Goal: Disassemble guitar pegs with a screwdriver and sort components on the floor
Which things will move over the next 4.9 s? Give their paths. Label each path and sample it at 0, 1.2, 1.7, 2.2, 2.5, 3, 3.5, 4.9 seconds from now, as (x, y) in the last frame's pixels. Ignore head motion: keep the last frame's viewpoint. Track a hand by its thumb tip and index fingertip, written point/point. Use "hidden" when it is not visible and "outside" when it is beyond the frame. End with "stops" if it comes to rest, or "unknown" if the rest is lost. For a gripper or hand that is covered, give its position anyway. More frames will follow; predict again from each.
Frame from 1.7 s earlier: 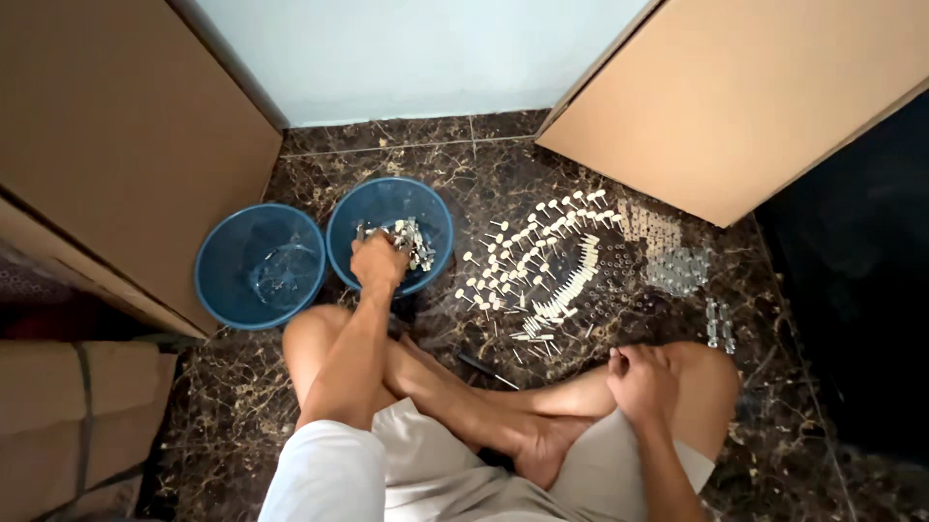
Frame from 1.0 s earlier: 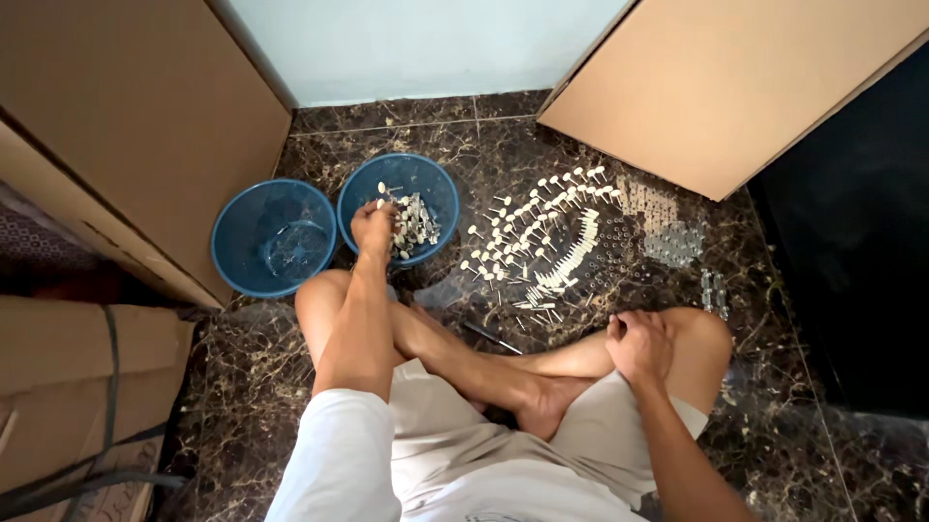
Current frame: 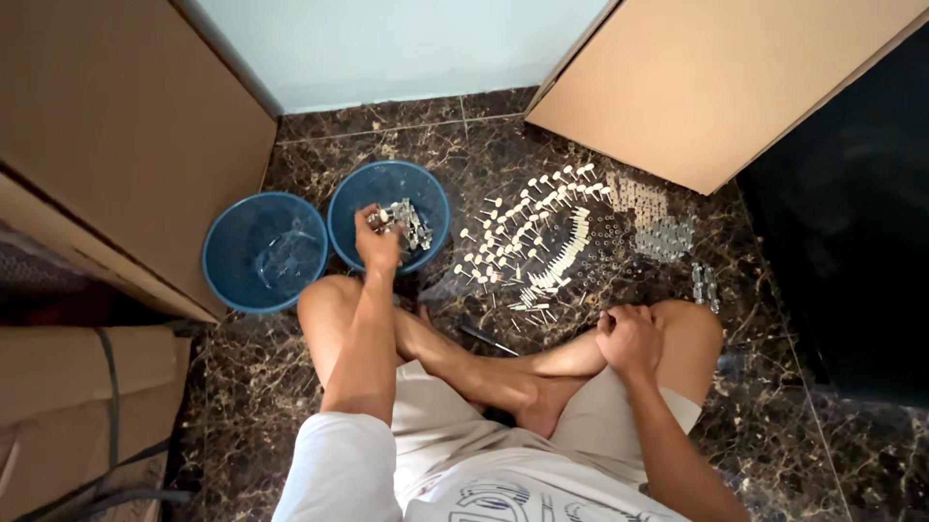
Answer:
metal guitar tuner strip with three cream knobs: (383, 219) (390, 217) (404, 241) (483, 322) (485, 317) (487, 301) (510, 304) (533, 347)
black-handled screwdriver: (486, 339) (486, 339) (486, 339) (512, 339) (528, 339) (557, 339) (539, 352) (601, 316)
left hand: (400, 223)/(375, 206) (405, 210)/(380, 205) (392, 217)/(405, 203) (478, 291)/(485, 283) (475, 288)/(486, 293) (473, 278)/(495, 270) (498, 285)/(509, 272) (523, 313)/(534, 311)
right hand: (602, 315)/(609, 315) (597, 316)/(601, 317) (574, 319)/(579, 315) (470, 323)/(465, 322) (475, 339)/(476, 334) (561, 315)/(546, 343) (538, 316)/(523, 323) (673, 293)/(648, 331)

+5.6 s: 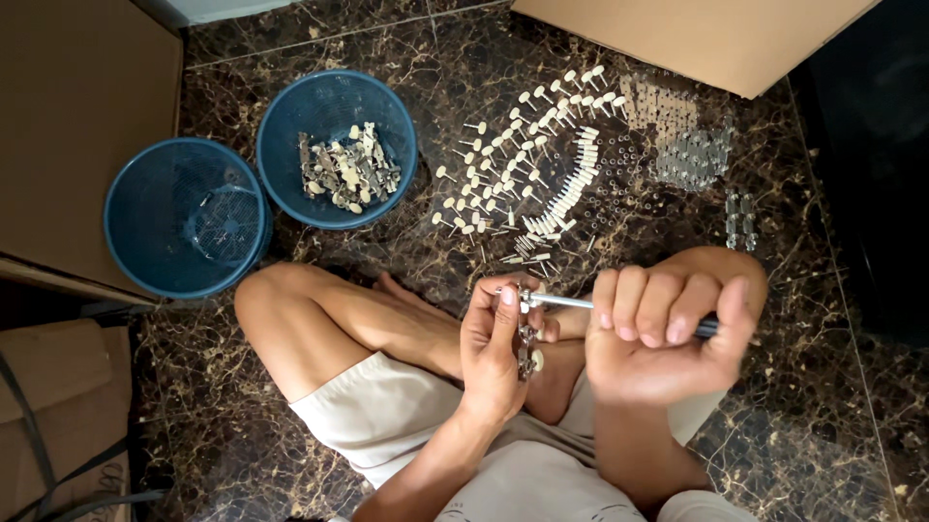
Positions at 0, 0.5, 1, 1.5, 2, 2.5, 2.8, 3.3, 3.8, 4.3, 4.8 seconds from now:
black-handled screwdriver: (617, 310) (606, 303) (614, 311) (616, 306) (590, 285) stops
left hand: (510, 294)/(522, 293) (499, 282)/(534, 274) (524, 285)/(552, 294) (531, 286)/(557, 298) (527, 282)/(543, 290) (526, 281)/(553, 284) (523, 276)/(559, 293) (526, 277)/(570, 306) (525, 276)/(568, 302) (522, 275)/(567, 301) (523, 276)/(546, 300)
right hand: (736, 282)/(673, 342) (736, 269)/(672, 334) (731, 282)/(667, 331) (706, 322)/(646, 324) (630, 301)/(654, 272) (612, 304)/(643, 277) (603, 305)/(642, 276) (606, 298)/(647, 270) (622, 295)/(655, 264) (611, 295)/(647, 270) (611, 300)/(645, 263)

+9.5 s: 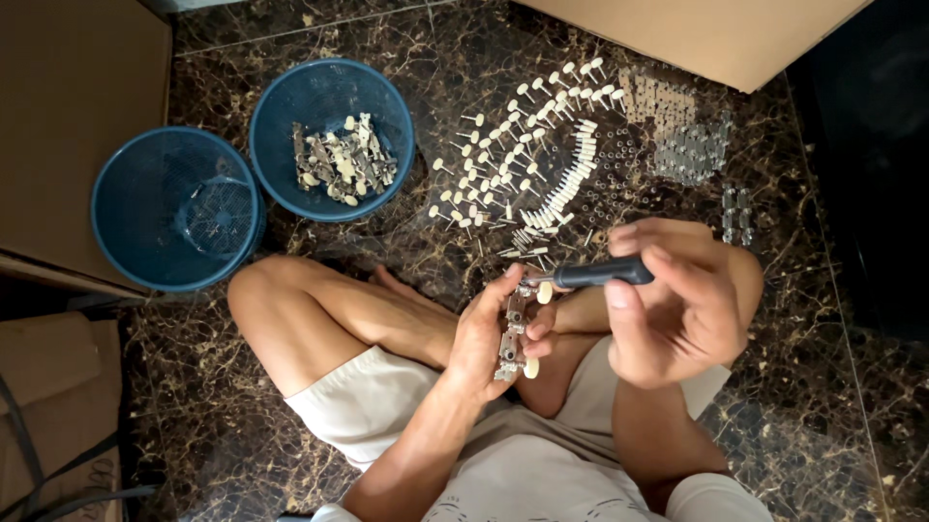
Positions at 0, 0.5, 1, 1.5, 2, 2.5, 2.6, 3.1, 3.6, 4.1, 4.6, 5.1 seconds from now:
metal guitar tuner strip with three cream knobs: (514, 329) (513, 328) (514, 329) (513, 329) (512, 329) (511, 327) (511, 327) (512, 328) (465, 308) (481, 311) (496, 308) (499, 294)
black-handled screwdriver: (588, 274) (588, 279) (587, 279) (590, 278) (585, 281) (585, 276) (584, 278) (597, 284) (535, 246) (494, 288) (489, 282) (482, 273)
small dark metal gear: hidden hidden hidden hidden hidden hidden hidden hidden (468, 274) (486, 268) (494, 266) (502, 271)
left hand: (518, 265)/(545, 290) (515, 265)/(548, 291) (517, 265)/(544, 292) (517, 265)/(546, 289) (516, 264)/(543, 288) (517, 262)/(540, 290) (517, 264)/(535, 290) (518, 265)/(548, 292) (460, 251)/(483, 260) (469, 253)/(516, 251) (479, 250)/(523, 236) (473, 261)/(501, 232)
right hand: (618, 287)/(651, 258) (627, 295)/(654, 268) (616, 291)/(655, 266) (619, 292)/(659, 264) (612, 290)/(652, 263) (613, 291)/(646, 259) (612, 295)/(643, 260) (633, 295)/(673, 270) (550, 242)/(563, 230) (520, 263)/(522, 252) (508, 282)/(509, 271) (501, 278)/(507, 271)

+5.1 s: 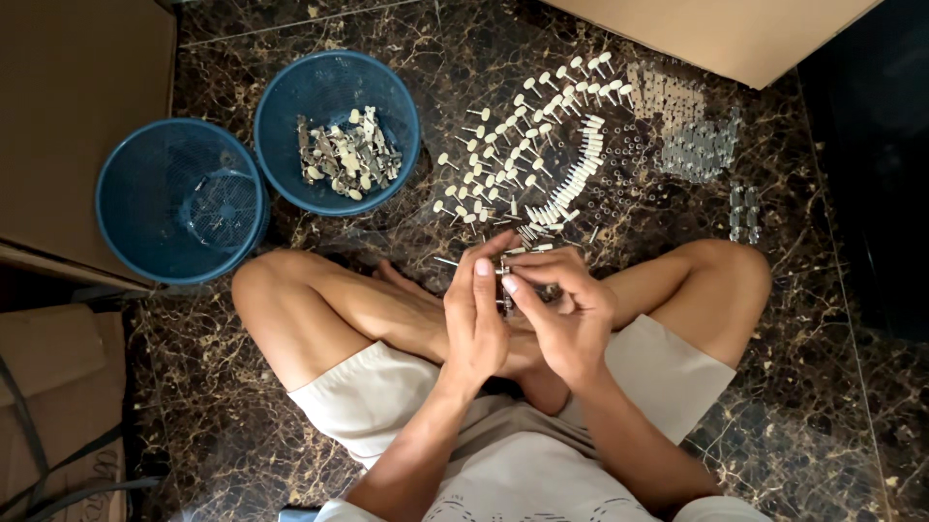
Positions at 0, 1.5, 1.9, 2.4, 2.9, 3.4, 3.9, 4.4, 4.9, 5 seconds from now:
metal guitar tuner strip with three cream knobs: (504, 294) (484, 301) (482, 301) (514, 315) (459, 294) (449, 292) (444, 284) (460, 277) (462, 286) (464, 285)
black-handled screwdriver: (486, 273) (477, 272) (474, 271) (487, 276) (492, 276) (496, 276) (494, 279) (518, 265) (561, 241) (596, 239)
small dark metal gear: (507, 271) (630, 178) hidden hidden hidden hidden hidden hidden hidden hidden
small white tuner post: hidden hidden hidden hidden (538, 250) (521, 240) (512, 240) stops
left hand: (477, 260)/(506, 231) (463, 251)/(507, 244) (463, 251)/(507, 245) (508, 259)/(535, 269) (447, 248)/(485, 246) (436, 248)/(470, 246) (428, 250)/(458, 239) (441, 245)/(474, 226) (439, 251)/(464, 232) (444, 251)/(467, 232)
right hand: (505, 278)/(512, 272) (625, 170)/(630, 172) (631, 164)/(630, 166) (524, 253)/(497, 265) (537, 259)/(523, 239) (524, 247)/(518, 244) (490, 282)/(497, 270) (488, 294)/(485, 277) (567, 245)/(576, 225) (611, 243)/(626, 217)

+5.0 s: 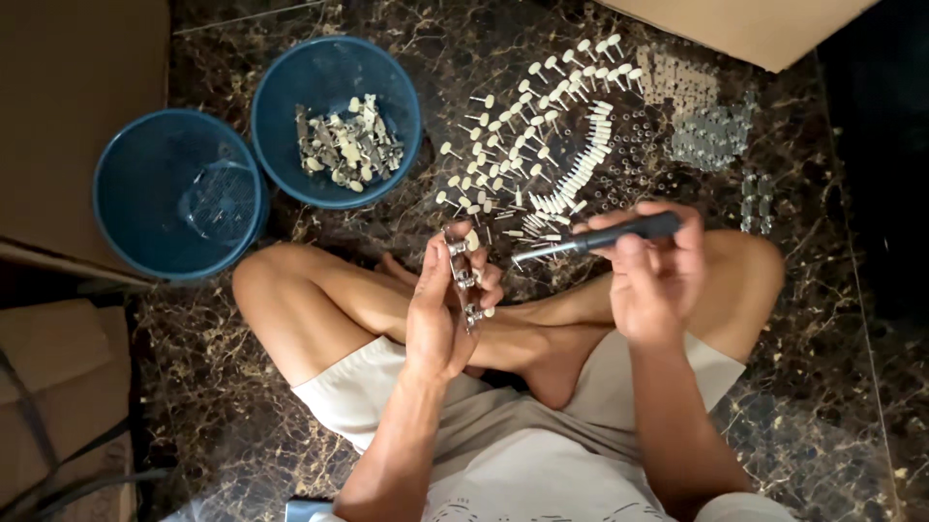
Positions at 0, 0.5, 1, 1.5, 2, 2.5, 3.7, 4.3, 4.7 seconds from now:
metal guitar tuner strip with three cream knobs: (464, 280) (475, 281) (498, 286) (513, 295) stops
black-handled screwdriver: (599, 236) (577, 256) (584, 267) (602, 275) (612, 281) (584, 283) (567, 298) (556, 285) (560, 287)
left hand: (443, 245)/(467, 225) (454, 248)/(476, 227) (468, 251)/(498, 236) (486, 252)/(513, 251) (491, 248)/(522, 249) (490, 243)/(524, 245) (513, 250)/(524, 254) (506, 248)/(537, 235) (504, 248)/(537, 239)
right hand: (615, 236)/(631, 209) (592, 255)/(609, 228) (663, 226)/(632, 245) (681, 229)/(649, 278) (691, 237)/(657, 287) (617, 277)/(638, 236) (609, 290)/(636, 261) stops

